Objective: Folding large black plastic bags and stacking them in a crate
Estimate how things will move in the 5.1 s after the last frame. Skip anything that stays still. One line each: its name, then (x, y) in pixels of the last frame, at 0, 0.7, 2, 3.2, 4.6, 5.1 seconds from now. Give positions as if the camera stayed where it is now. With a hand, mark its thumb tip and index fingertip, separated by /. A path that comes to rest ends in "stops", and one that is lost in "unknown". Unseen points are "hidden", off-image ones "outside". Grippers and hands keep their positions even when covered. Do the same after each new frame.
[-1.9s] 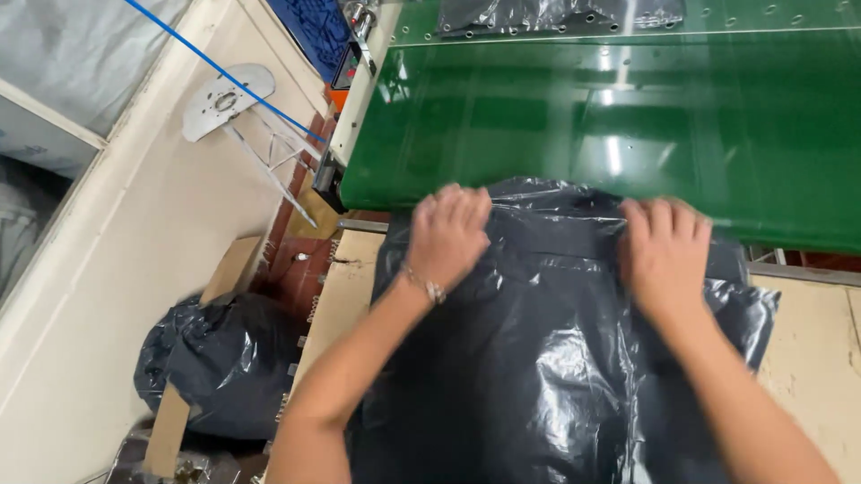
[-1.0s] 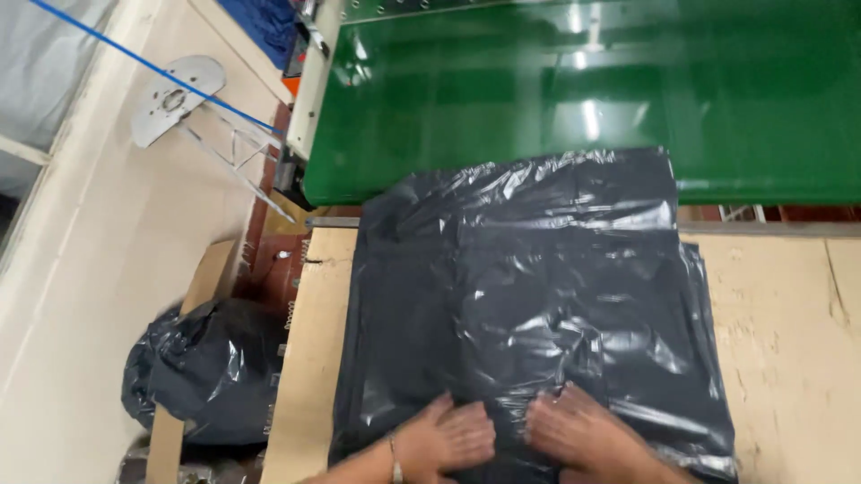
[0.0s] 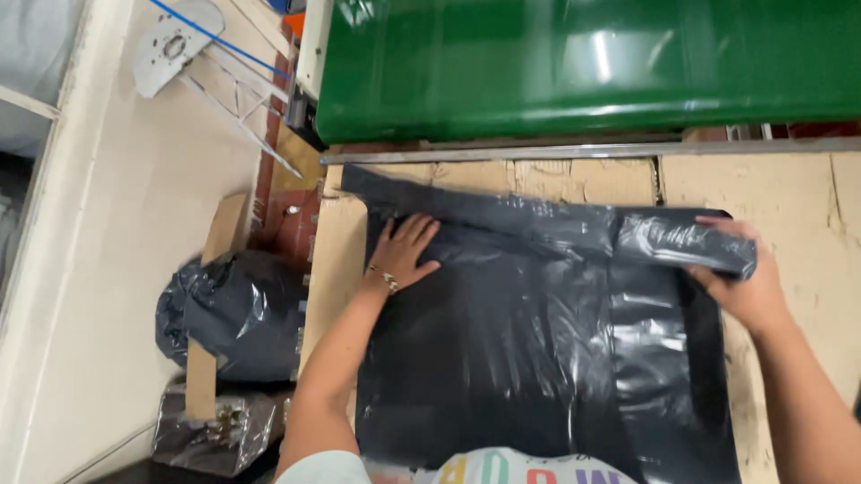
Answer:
large black plastic bag: (545, 329) (538, 348) (536, 359) (526, 360) (612, 358) (631, 405)
left hand: (438, 261)/(433, 228) (454, 245)/(447, 213) (386, 417)/(389, 427) (447, 358)/(420, 317) (533, 339)/(518, 336) (566, 328)/(547, 354)
right hand: (694, 264)/(706, 230) (573, 256)/(576, 227) (698, 436)/(698, 435) (592, 331)/(628, 294) (619, 445)/(620, 436) (679, 478)/(673, 475)

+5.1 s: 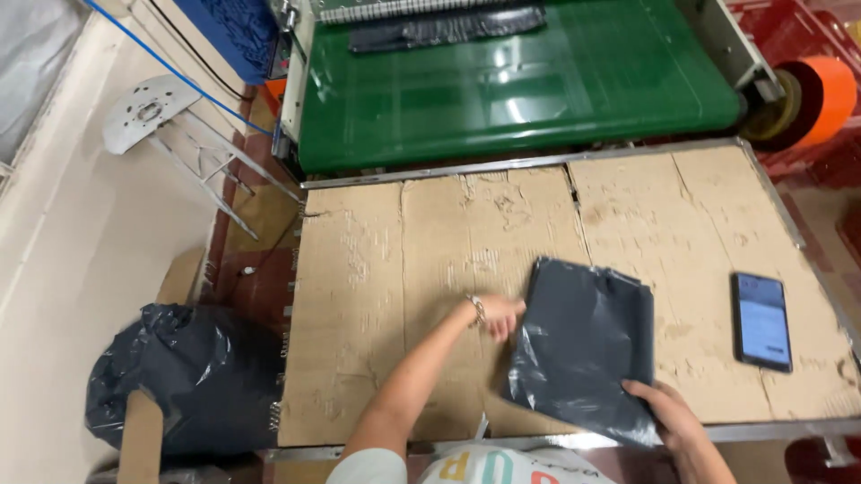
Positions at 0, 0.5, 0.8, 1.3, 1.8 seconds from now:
large black plastic bag: (583, 350) (644, 335) (656, 341) (650, 334) (650, 334)
large black plastic bag: (447, 30) (447, 30) (480, 80) (836, 399) (559, 249)
left hand: (521, 293)/(510, 320) (424, 175)/(438, 174) (428, 191)/(433, 193) (346, 349)/(360, 344) (223, 186)/(231, 189)
right hand: (625, 380)/(622, 386) (694, 363)/(727, 346) (617, 307)/(628, 282) (592, 287)/(590, 275) (605, 338)/(597, 315)

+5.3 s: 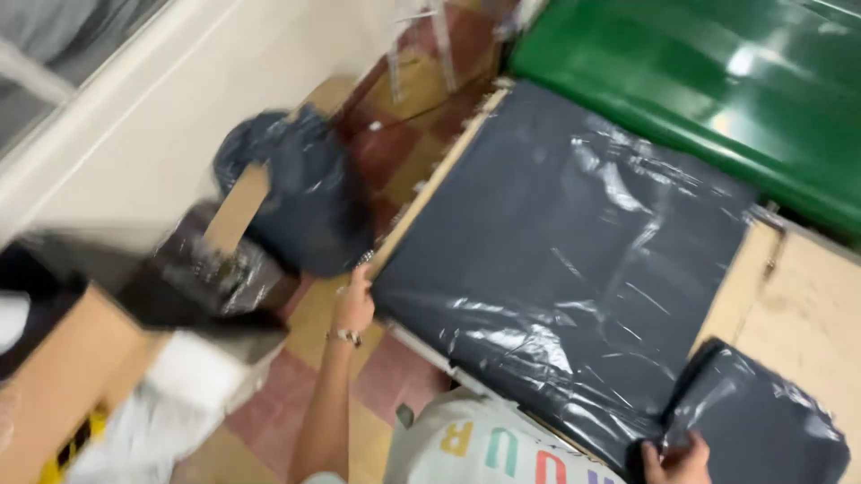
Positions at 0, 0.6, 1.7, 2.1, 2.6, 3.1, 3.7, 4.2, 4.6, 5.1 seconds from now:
large black plastic bag: (565, 276) (567, 253) (561, 295) (549, 298) (603, 251) (589, 254) (580, 260) (563, 280) (596, 295) (592, 295)
left hand: (362, 295)/(370, 266) (575, 236)/(581, 204) (450, 152)/(452, 138) (494, 156)/(495, 149) (465, 183)/(482, 176) (560, 290)/(569, 259) (533, 246)/(524, 198) (485, 325)/(474, 315) (524, 240)/(522, 253) (560, 258)/(550, 233)
right hand: (648, 444)/(690, 431) (701, 221)/(754, 217) (740, 298)/(719, 269) (675, 249)/(680, 241) (733, 300)/(737, 300) (559, 277)/(576, 244) (620, 249)/(657, 225) (498, 327)/(509, 303) (604, 338)/(585, 340) (579, 362)/(595, 358)

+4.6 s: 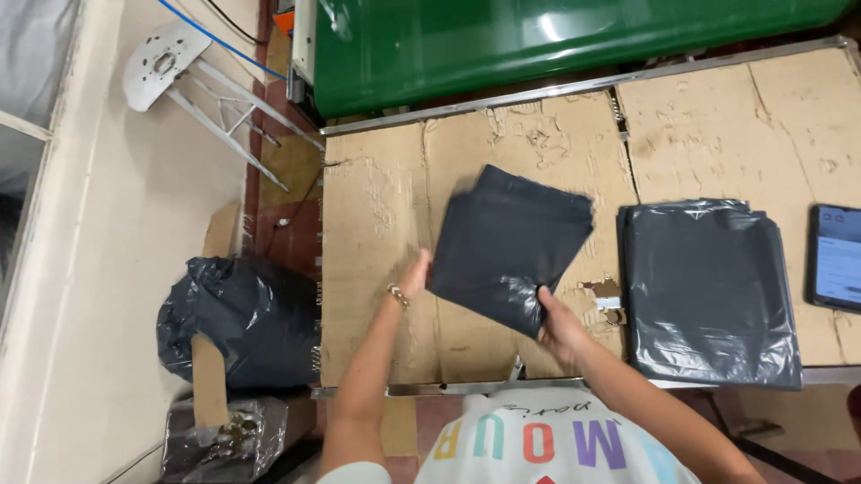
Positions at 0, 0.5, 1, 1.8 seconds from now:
large black plastic bag: (708, 293) (708, 293) (708, 293) (685, 289)
large black plastic bag: (511, 249) (507, 252) (584, 261) (694, 283)
left hand: (428, 246)/(439, 254) (462, 241)/(441, 228) (540, 263)/(528, 249) (637, 281)/(610, 279)
right hand: (534, 283)/(525, 294) (535, 314)/(549, 298) (604, 278)/(608, 272) (773, 298)/(780, 283)

